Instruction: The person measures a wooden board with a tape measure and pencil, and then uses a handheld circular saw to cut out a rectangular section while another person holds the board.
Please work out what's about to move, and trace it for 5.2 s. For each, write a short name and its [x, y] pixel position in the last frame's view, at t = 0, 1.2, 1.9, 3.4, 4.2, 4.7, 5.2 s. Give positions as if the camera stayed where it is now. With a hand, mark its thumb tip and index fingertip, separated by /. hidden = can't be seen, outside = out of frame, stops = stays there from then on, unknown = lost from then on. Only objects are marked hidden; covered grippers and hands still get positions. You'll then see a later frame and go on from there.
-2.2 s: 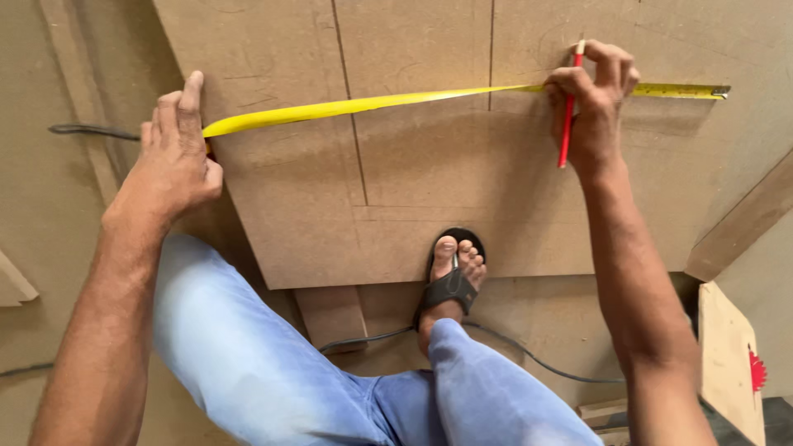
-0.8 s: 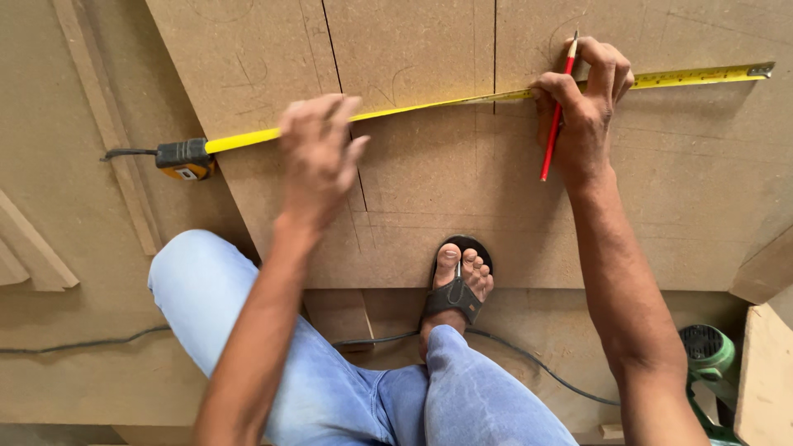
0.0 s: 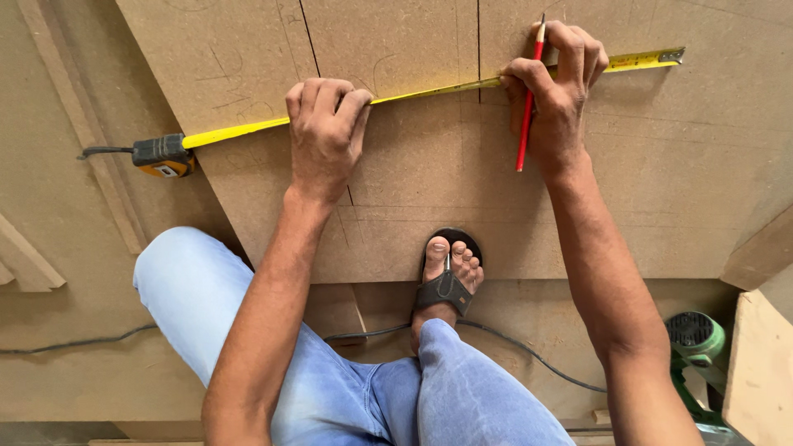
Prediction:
yellow and black tape measure: [165, 155] [160, 159] [152, 163] [153, 162] [152, 162] [157, 159] [182, 159]
red pencil: [530, 94] [527, 97] [499, 137] [498, 125] [495, 126] [489, 141] [498, 94]
right hand: [498, 75]/[506, 72] [491, 79]/[500, 65] [462, 124]/[456, 112] [458, 110]/[447, 103] [455, 113]/[447, 103] [473, 104]/[466, 90] [483, 85]/[486, 73]

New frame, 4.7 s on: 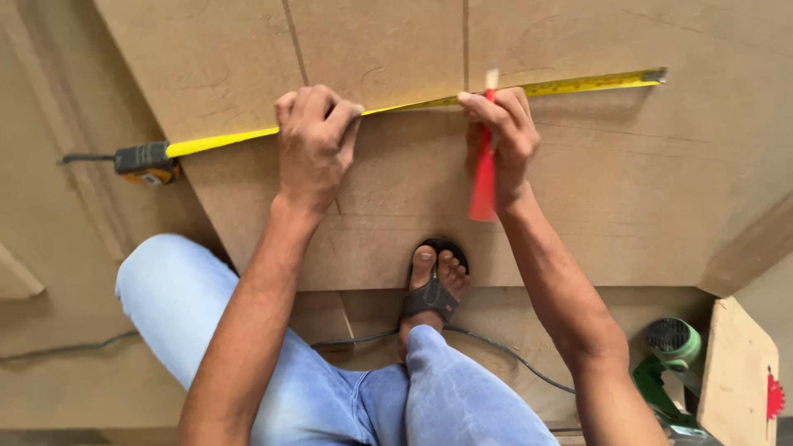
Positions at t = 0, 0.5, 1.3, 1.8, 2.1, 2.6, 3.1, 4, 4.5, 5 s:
yellow and black tape measure: [147, 162] [175, 163] [189, 171] [152, 118] [156, 100] [122, 74] [165, 50] [188, 77] [194, 78] [203, 77]
red pencil: [487, 146] [496, 100] [504, 77] [502, 48] [517, 46] [647, 20] [624, 15] [614, 22] [609, 23] [604, 27]
left hand: [360, 115]/[357, 113] [360, 112]/[357, 109] [201, 197]/[161, 148] [149, 131]/[157, 101] [142, 99]/[139, 71] [302, 73]/[299, 63] [456, 35]/[451, 24] [459, 48]/[451, 49] stops
right hand: [472, 109]/[466, 96] [481, 90]/[485, 78] [496, 68]/[495, 59] [489, 33]/[489, 34] [514, 32]/[510, 27] [647, 7]/[641, 3] outside [597, 9]/[603, 2] [598, 14]/[600, 2] [597, 18]/[599, 4]

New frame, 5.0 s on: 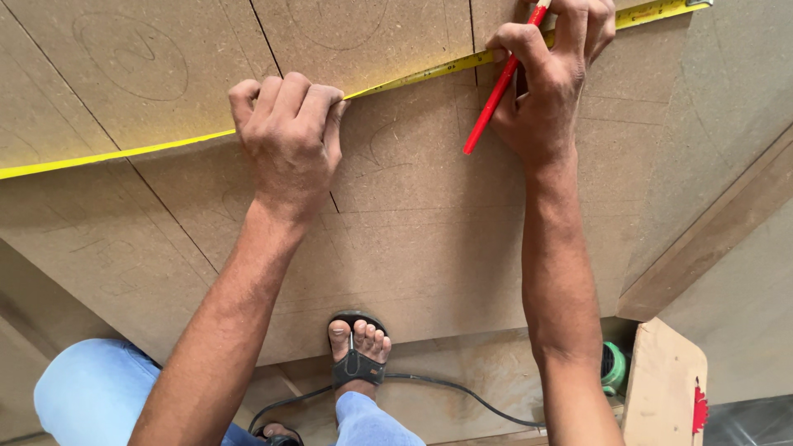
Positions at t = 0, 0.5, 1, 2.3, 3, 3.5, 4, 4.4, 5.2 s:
yellow and black tape measure: [5, 173] [2, 173] outside outside outside outside outside outside outside
red pencil: [507, 73] [502, 76] [498, 77] [510, 103] [508, 99] [510, 100] [510, 100] [524, 97] [452, 366]
left hand: [342, 102]/[333, 107] [340, 101]/[333, 105] [336, 97]/[332, 101] [337, 95]/[330, 97] [340, 93]/[332, 94] [341, 93]/[334, 93] [340, 91]/[333, 92] [341, 91]/[333, 94] outside
right hand: [502, 60]/[498, 51] [484, 52]/[493, 50] [484, 48]/[488, 48] [455, 93]/[448, 84] [457, 92]/[446, 83] [459, 96]/[447, 88] [460, 98]/[447, 89] [465, 93]/[453, 86] [437, 279]/[431, 270]

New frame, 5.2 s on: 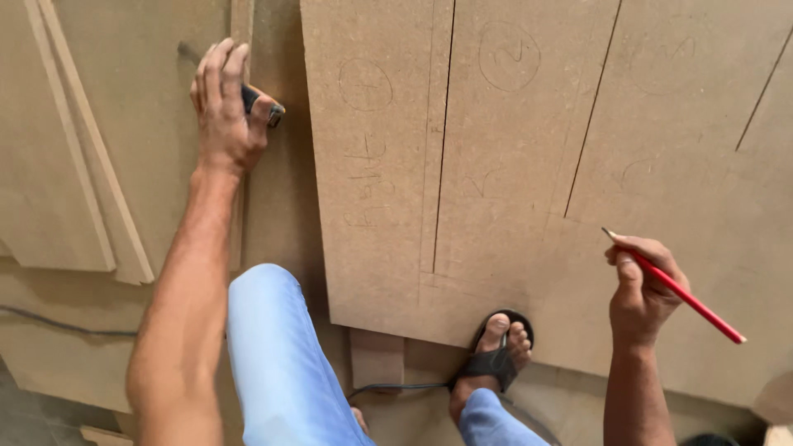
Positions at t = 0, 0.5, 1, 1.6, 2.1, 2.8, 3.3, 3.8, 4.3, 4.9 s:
yellow and black tape measure: [258, 107] [245, 131] [255, 263] [153, 185] [108, 174] stops
red pencil: [674, 286] [576, 415] outside [300, 275] [245, 241] stops
black power cord: [421, 385] [421, 385] [421, 385] [421, 385] [392, 371] [402, 385] stops
long brown wooden plank: [776, 399] [776, 399] [776, 399] [776, 399] [776, 399] outside [760, 391] outside [291, 218] [322, 215]
left hand: [270, 96]/[245, 44] [251, 128]/[244, 105] [248, 247]/[257, 220] [155, 179]/[114, 167] [329, 388]/[336, 374] [268, 289]/[271, 273] [285, 286]/[289, 273] [277, 263]/[286, 252] [306, 183]/[276, 143] [322, 155]/[305, 113]
right hand: [625, 251]/[619, 244] [561, 358]/[560, 345] [540, 406]/[537, 389] [302, 320]/[310, 313] [452, 379]/[455, 370] outside [659, 317]/[732, 341] [488, 413]/[536, 423] [323, 342]/[369, 323] [351, 303]/[364, 287]

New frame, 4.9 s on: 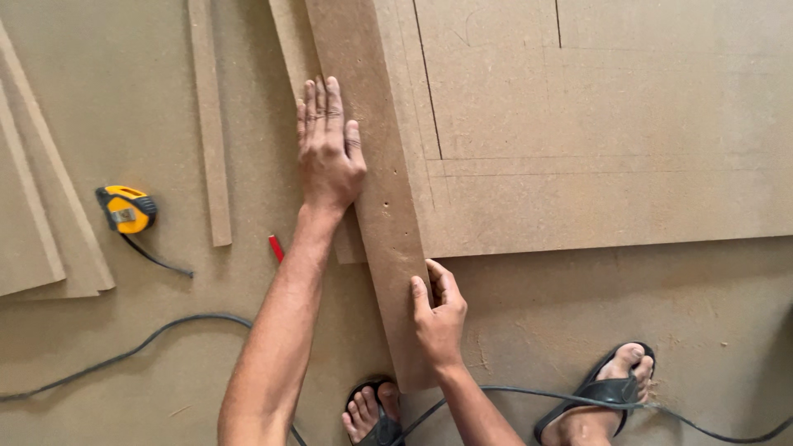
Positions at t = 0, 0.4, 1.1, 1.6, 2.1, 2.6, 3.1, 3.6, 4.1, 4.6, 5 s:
long brown wooden plank: [370, 161] [374, 153] [383, 151] [395, 165] [397, 167] [402, 156] [408, 152] [377, 85] [359, 57] [364, 61] [367, 98]
left hand: [350, 122]/[328, 80] [345, 119]/[328, 77] [342, 117]/[328, 74] [342, 119]/[329, 76] [345, 120]/[330, 77] [348, 118]/[332, 75] [348, 112]/[330, 70] [358, 90]/[343, 89] outside outside outside
right hand: [414, 280]/[423, 261] [416, 277]/[422, 262] [417, 277]/[422, 262] [419, 280]/[424, 263] [423, 277]/[424, 263] [423, 275]/[423, 263] [427, 271]/[434, 268] [425, 258]/[443, 272] [473, 197]/[486, 210] [517, 180]/[521, 189] [548, 197]/[545, 204]

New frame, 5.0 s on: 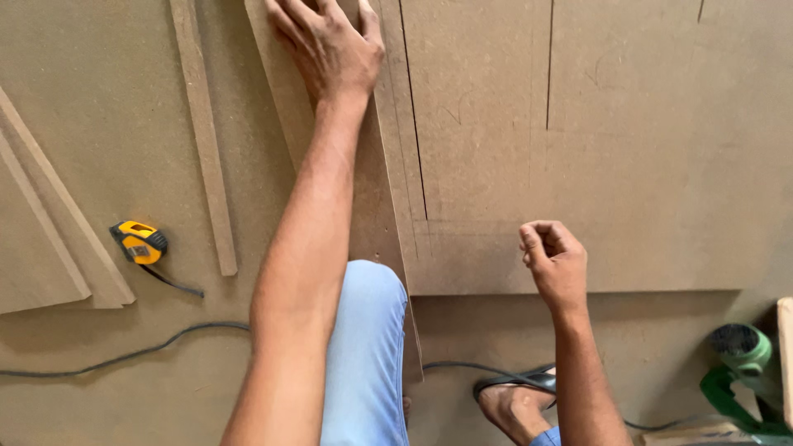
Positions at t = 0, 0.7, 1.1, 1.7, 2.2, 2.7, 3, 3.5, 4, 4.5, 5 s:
long brown wooden plank: [368, 180] [336, 189] [353, 184] [352, 172] [350, 176] [349, 171] stops
green circular saw with wooden base: [751, 369] [751, 369] [751, 369] [744, 360] [358, 300] [408, 136] [406, 107] [409, 96] [410, 89] [406, 84] [401, 79]
left hand: [362, 0]/outside [344, 84]/[333, 32] [345, 92]/[334, 39] [342, 85]/[324, 43] [344, 94]/[336, 53] [346, 88]/[335, 46] [346, 85]/[335, 44] stops
right hand: [525, 230]/[523, 231] [682, 326]/[661, 307] [722, 334]/[703, 318] outside/[782, 349] [670, 275]/[665, 278] [419, 141]/[431, 139] [411, 105]/[422, 107] [408, 97]/[420, 102] [408, 96]/[418, 101] [403, 93]/[413, 99] [401, 96]/[410, 97]

